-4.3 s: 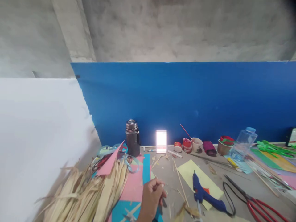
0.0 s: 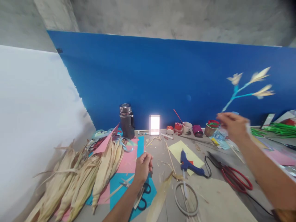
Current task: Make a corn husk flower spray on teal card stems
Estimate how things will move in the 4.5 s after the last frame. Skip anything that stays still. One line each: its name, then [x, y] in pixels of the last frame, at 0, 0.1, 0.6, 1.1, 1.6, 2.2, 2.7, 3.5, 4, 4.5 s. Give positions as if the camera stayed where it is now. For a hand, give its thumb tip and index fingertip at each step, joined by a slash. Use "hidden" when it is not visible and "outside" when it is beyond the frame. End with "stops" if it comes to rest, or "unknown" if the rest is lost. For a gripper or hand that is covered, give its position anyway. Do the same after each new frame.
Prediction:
corn husk flower spray with teal stems: [240, 91] [213, 102] [171, 130] [166, 142] [149, 157] [148, 151] [157, 150] [172, 155] [169, 155] [168, 149]
left hand: [151, 154]/[151, 161] [150, 154]/[151, 162] [156, 158]/[155, 163] [161, 165]/[164, 165] [163, 164]/[162, 165] [166, 164]/[165, 163] [164, 165]/[165, 170] [167, 168]/[169, 172] [167, 168]/[167, 162] [167, 168]/[165, 170]
right hand: [218, 113]/[219, 115] [202, 123]/[202, 125] [175, 151]/[174, 153] [174, 158]/[172, 160] [171, 161]/[171, 164] [166, 164]/[168, 168] [170, 162]/[167, 160] [170, 163]/[171, 167] [170, 162]/[171, 165] [171, 161]/[169, 160]

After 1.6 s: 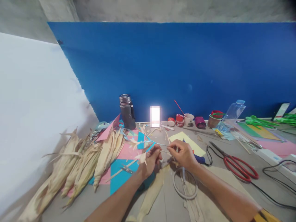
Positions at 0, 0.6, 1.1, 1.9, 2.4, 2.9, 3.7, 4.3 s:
corn husk flower spray with teal stems: [147, 144] [146, 138] [155, 137] [170, 141] [167, 142] [166, 136] [172, 139] [171, 142]
left hand: [161, 149]/[160, 152] [164, 149]/[163, 150] [162, 151]/[163, 156] [165, 154]/[166, 158] [165, 154]/[166, 149] [165, 154]/[163, 156] [165, 155]/[166, 157] [165, 156]/[165, 158]

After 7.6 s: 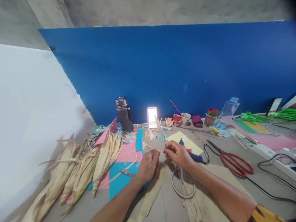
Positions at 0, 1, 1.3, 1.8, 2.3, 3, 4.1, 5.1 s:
corn husk flower spray with teal stems: [163, 135] [177, 121] [181, 121] [175, 120] [165, 128] [154, 141] stops
left hand: [160, 152]/[157, 163] [156, 150]/[153, 159] [157, 151]/[156, 159] [156, 150]/[159, 151] [159, 152]/[159, 160] [163, 153]/[159, 155] [158, 150]/[158, 153] [158, 152]/[157, 154]
right hand: [165, 151]/[166, 151] [176, 135]/[177, 136] [177, 133]/[178, 135] [175, 135]/[175, 137] [171, 142]/[171, 143] [163, 155]/[163, 157] [165, 153]/[164, 156] [166, 152]/[168, 156]

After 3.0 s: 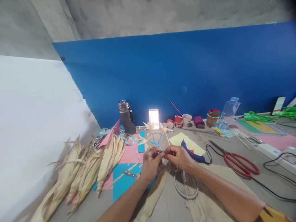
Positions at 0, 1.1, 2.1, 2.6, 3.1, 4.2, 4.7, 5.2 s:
corn husk flower spray with teal stems: [155, 142] [152, 141] [154, 140] [154, 141] [155, 141] [149, 135] [144, 133] [146, 135]
left hand: [165, 154]/[161, 156] [160, 151]/[160, 153] [160, 152]/[159, 155] [158, 152]/[156, 154] [159, 152]/[157, 153] [158, 150]/[154, 151] [153, 146]/[151, 148] [154, 147]/[152, 148]
right hand: [165, 156]/[165, 158] [167, 154]/[166, 157] [168, 153]/[170, 157] [170, 149]/[172, 157] [169, 150]/[170, 150] [173, 147]/[169, 148] [170, 148]/[167, 148] [177, 140]/[173, 139]

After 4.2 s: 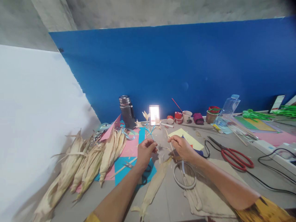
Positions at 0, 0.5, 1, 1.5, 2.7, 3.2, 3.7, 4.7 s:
corn husk flower spray with teal stems: [149, 129] [145, 128] [146, 129] [151, 128] [172, 126] [166, 132] [161, 136] [161, 134]
left hand: [158, 144]/[154, 145] [153, 140]/[151, 142] [155, 141]/[152, 142] [158, 143]/[155, 144] [164, 148]/[162, 149] [164, 139]/[162, 142] [165, 141]/[162, 146] [167, 145]/[166, 146]
right hand: [173, 142]/[169, 143] [170, 142]/[167, 142] [177, 134]/[173, 134] [171, 140]/[168, 142] [170, 139]/[171, 144] [167, 143]/[168, 146] [165, 150]/[166, 149] [166, 149]/[166, 150]

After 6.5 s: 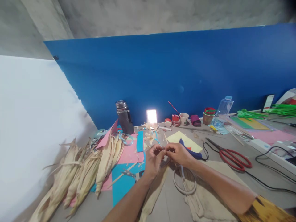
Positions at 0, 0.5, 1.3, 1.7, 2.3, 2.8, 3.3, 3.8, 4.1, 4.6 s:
corn husk flower spray with teal stems: [154, 138] [144, 135] [147, 131] [148, 132] [148, 131] [147, 130] [159, 132] [154, 130] [152, 130] [141, 126]
left hand: [166, 150]/[164, 151] [160, 146]/[159, 148] [156, 145]/[156, 146] [157, 146]/[157, 147] [159, 145]/[158, 146] [160, 145]/[159, 146] [166, 149]/[165, 148] [163, 148]/[162, 147] [161, 147]/[160, 146] [154, 140]/[152, 140]
right hand: [165, 153]/[165, 155] [165, 152]/[164, 152] [169, 151]/[164, 150] [173, 147]/[169, 149] [170, 144]/[166, 143] [170, 147]/[165, 149] [169, 144]/[167, 146] [172, 144]/[168, 143] [172, 147]/[170, 150] [168, 144]/[168, 150]

